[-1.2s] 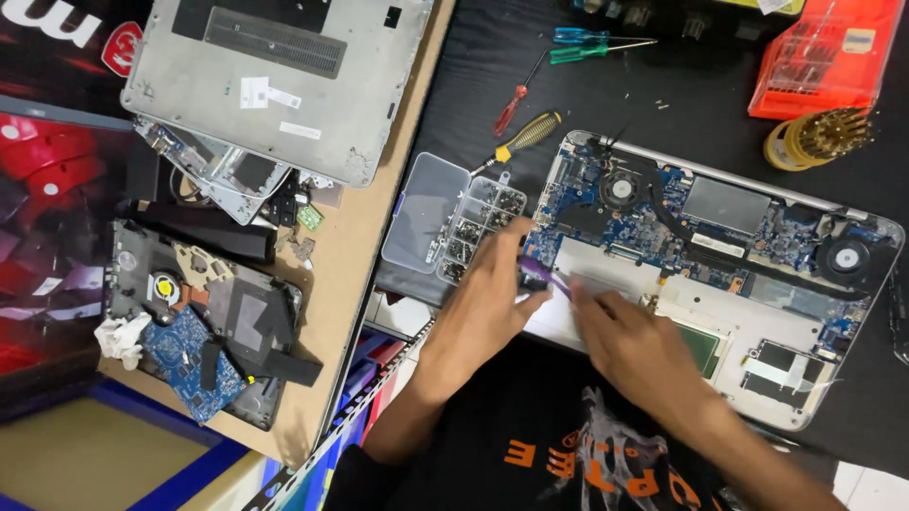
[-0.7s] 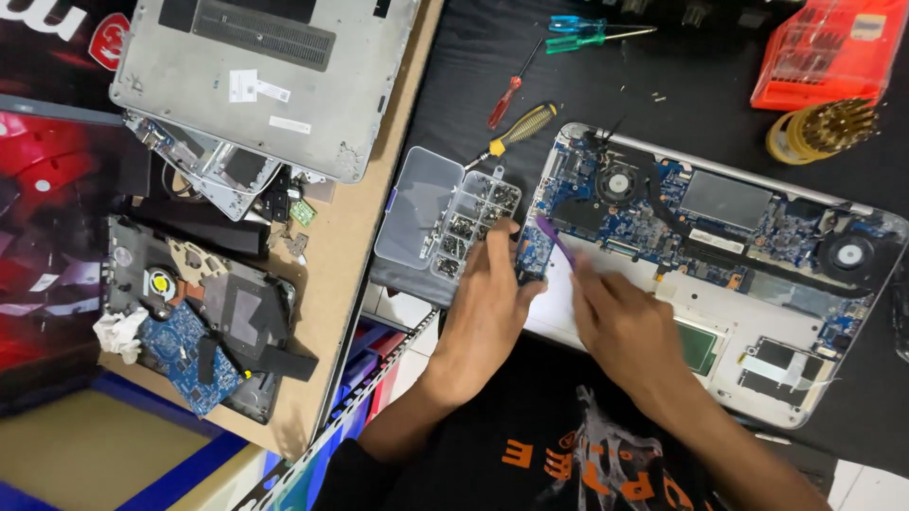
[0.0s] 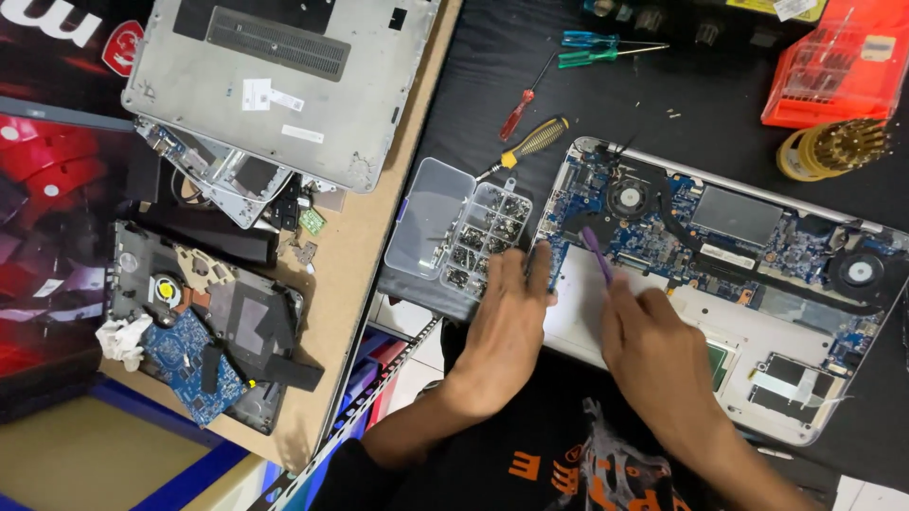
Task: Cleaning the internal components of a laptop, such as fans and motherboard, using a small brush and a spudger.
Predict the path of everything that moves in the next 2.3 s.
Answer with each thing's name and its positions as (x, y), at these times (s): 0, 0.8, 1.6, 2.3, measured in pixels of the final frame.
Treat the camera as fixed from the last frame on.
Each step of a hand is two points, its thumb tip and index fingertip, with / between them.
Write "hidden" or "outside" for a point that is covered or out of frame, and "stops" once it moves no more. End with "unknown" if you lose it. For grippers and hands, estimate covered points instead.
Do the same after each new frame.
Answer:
small purple brush: (601, 258) (586, 189) (622, 252) (674, 246)
left hand: (549, 306)/(544, 249) (534, 315)/(541, 295) (532, 299)/(548, 265) (535, 299)/(548, 277)
right hand: (607, 298)/(610, 286) (587, 232)/(602, 208) (621, 295)/(629, 275) (675, 290)/(686, 272)

